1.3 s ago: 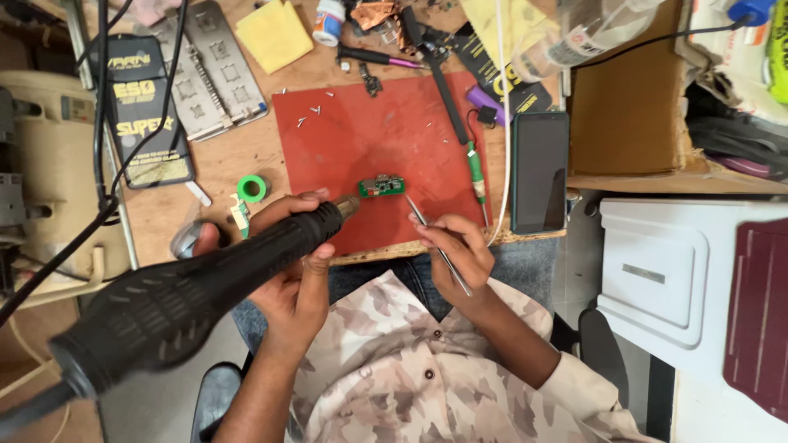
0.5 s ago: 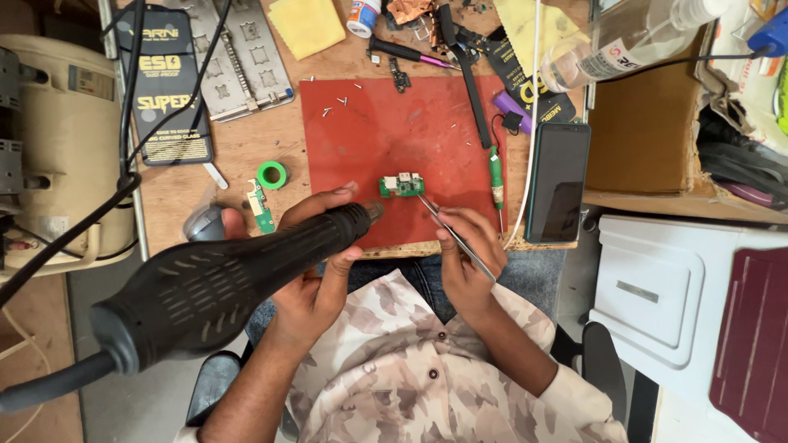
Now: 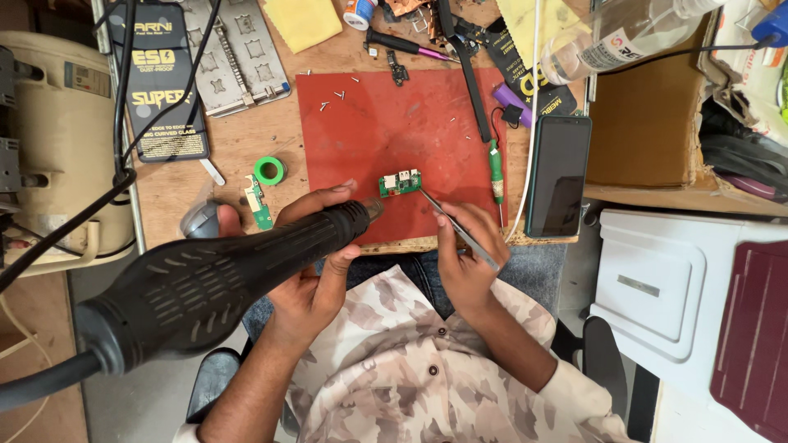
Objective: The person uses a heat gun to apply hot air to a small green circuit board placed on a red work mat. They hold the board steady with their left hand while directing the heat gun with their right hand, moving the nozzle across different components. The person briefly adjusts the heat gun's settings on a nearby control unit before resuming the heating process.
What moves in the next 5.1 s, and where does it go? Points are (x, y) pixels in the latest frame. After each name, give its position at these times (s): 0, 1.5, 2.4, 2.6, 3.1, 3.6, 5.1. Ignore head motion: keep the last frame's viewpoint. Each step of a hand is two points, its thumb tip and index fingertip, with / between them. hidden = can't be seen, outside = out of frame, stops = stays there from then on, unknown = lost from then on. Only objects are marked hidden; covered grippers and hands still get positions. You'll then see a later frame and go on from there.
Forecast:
black heat gun: (230, 273) (250, 329) (239, 328) (241, 317) (250, 306) (246, 299) (230, 307)
metal tweezers: (461, 230) (452, 230) (475, 206) (472, 207) stops
left hand: (360, 246)/(346, 217) (345, 270)/(294, 256) (345, 258)/(266, 256) (356, 252)/(267, 248) (359, 250)/(287, 242) (356, 246)/(282, 236) (343, 241)/(262, 243)
right hand: (443, 215)/(449, 205) (427, 214)/(457, 207) (445, 198)/(468, 187) (440, 199)/(464, 187) stops

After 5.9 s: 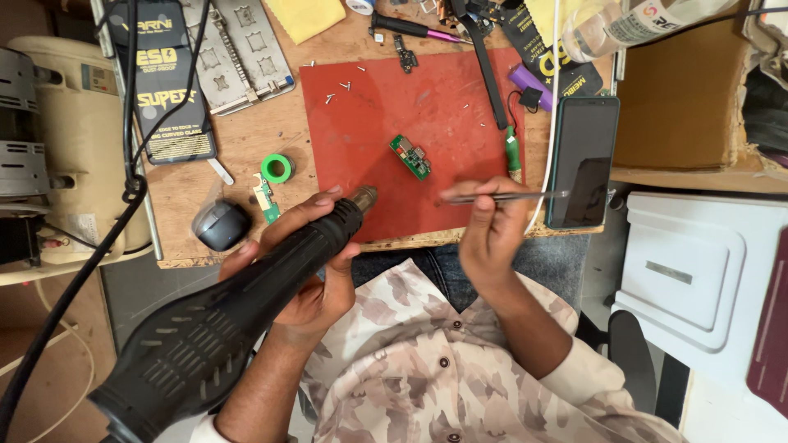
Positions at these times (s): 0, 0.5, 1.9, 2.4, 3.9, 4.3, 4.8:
black heat gun: (236, 305) (364, 254) (607, 157) (602, 156) (593, 162) stops
metal tweezers: (499, 197) (459, 139) stops
left hand: (355, 242)/(267, 237) (409, 245)/(411, 219) (378, 174)/(382, 178) (377, 169)/(381, 172) (378, 167)/(381, 168) stops
right hand: (479, 194)/(484, 183) (429, 255)/(458, 195) (554, 149)/(576, 135) (527, 145)/(550, 136) (548, 155)/(559, 140) (567, 151)/(563, 148) (565, 152)/(565, 150)

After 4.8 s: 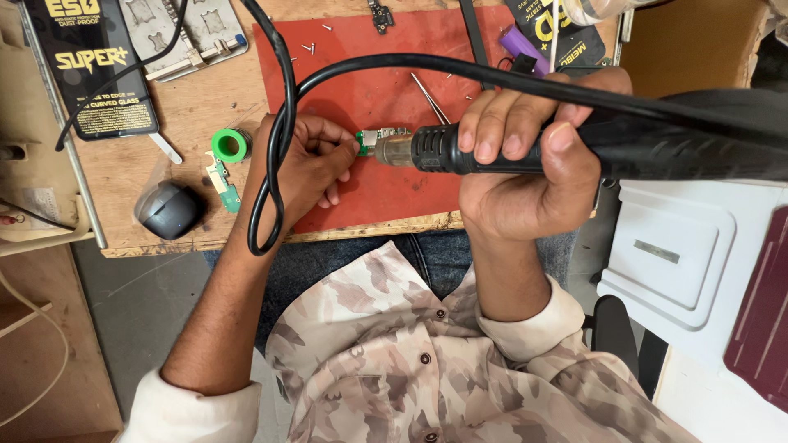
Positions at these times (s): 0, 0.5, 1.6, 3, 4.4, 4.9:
right hand: (566, 128)/(566, 125) (537, 131)/(559, 117) (562, 122)/(549, 118) (513, 119)/(551, 101) (509, 124)/(545, 105) (515, 125)/(555, 108)

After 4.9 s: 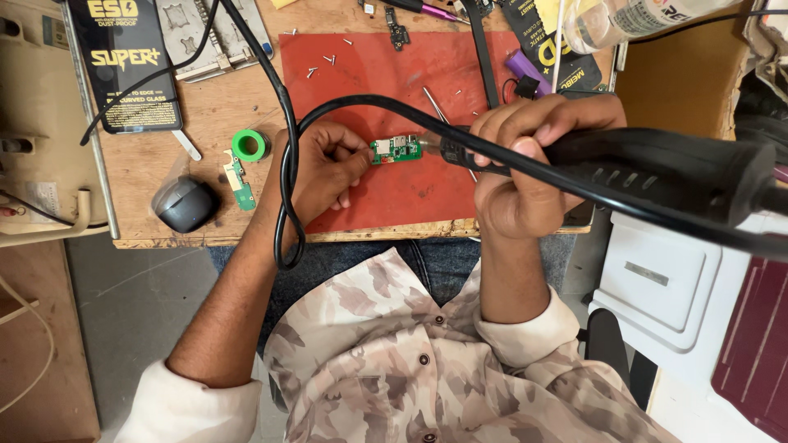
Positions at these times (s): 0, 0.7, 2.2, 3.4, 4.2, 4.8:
black heat gun: (593, 164) (593, 161) (577, 170) (576, 182) (582, 176) (588, 164)
left hand: (364, 155)/(366, 160) (367, 151)/(368, 160) (367, 152)/(367, 159) (334, 104)/(360, 159) (337, 105)/(359, 160) (341, 106)/(360, 158)
right hand: (521, 140)/(557, 127) (524, 139)/(557, 127) (515, 156)/(538, 142) (507, 166)/(532, 144) (516, 160)/(543, 141) (517, 147)/(548, 133)

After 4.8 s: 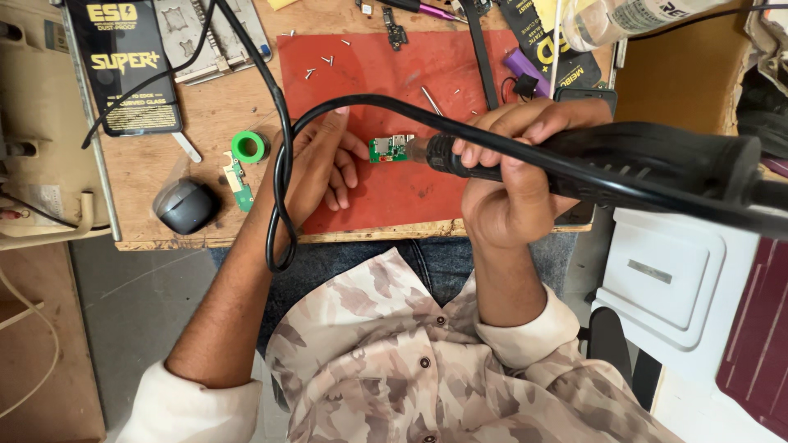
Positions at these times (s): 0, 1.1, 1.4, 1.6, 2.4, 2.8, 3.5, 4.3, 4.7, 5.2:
black heat gun: (585, 162) (595, 149) (597, 145) (597, 142) (601, 148) (598, 149) (600, 153) (593, 162) stops
left hand: (339, 107)/(358, 159) (359, 126)/(365, 162) (361, 127)/(367, 163) (361, 127)/(367, 161) (374, 150)/(370, 164) stops
right hand: (514, 147)/(544, 132) (531, 125)/(553, 122) (536, 120)/(558, 116) (537, 115)/(559, 114) (539, 120)/(562, 122) (532, 127)/(559, 123) (531, 124)/(565, 122) (523, 131)/(557, 126) (518, 140)/(552, 130) (524, 148)/(555, 130)

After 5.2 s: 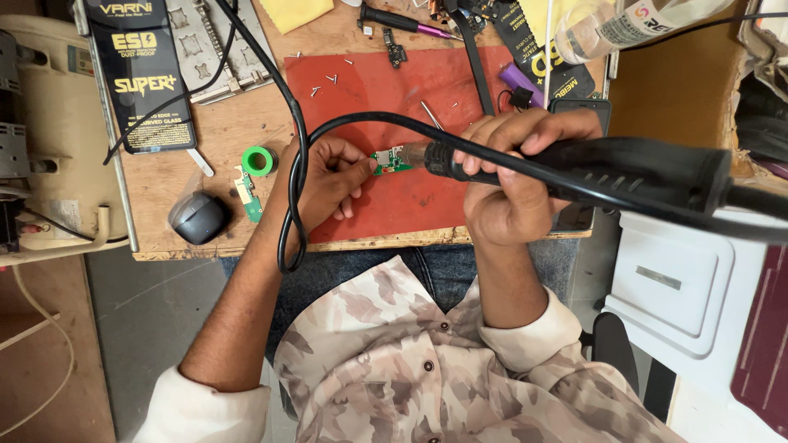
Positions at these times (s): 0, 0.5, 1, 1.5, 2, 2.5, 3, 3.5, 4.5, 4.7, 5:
black heat gun: (573, 169) (564, 172) (562, 170) (566, 169) (570, 169) (574, 170) (579, 157) (575, 153) stops
right hand: (512, 158)/(541, 140) (506, 164)/(529, 147) (501, 159)/(527, 144) (504, 159)/(530, 143) (503, 154)/(532, 140) (508, 150)/(538, 137) (511, 141)/(539, 135) (510, 139)/(537, 134) (510, 127)/(529, 131) (508, 125)/(526, 133) (506, 132)/(532, 129)

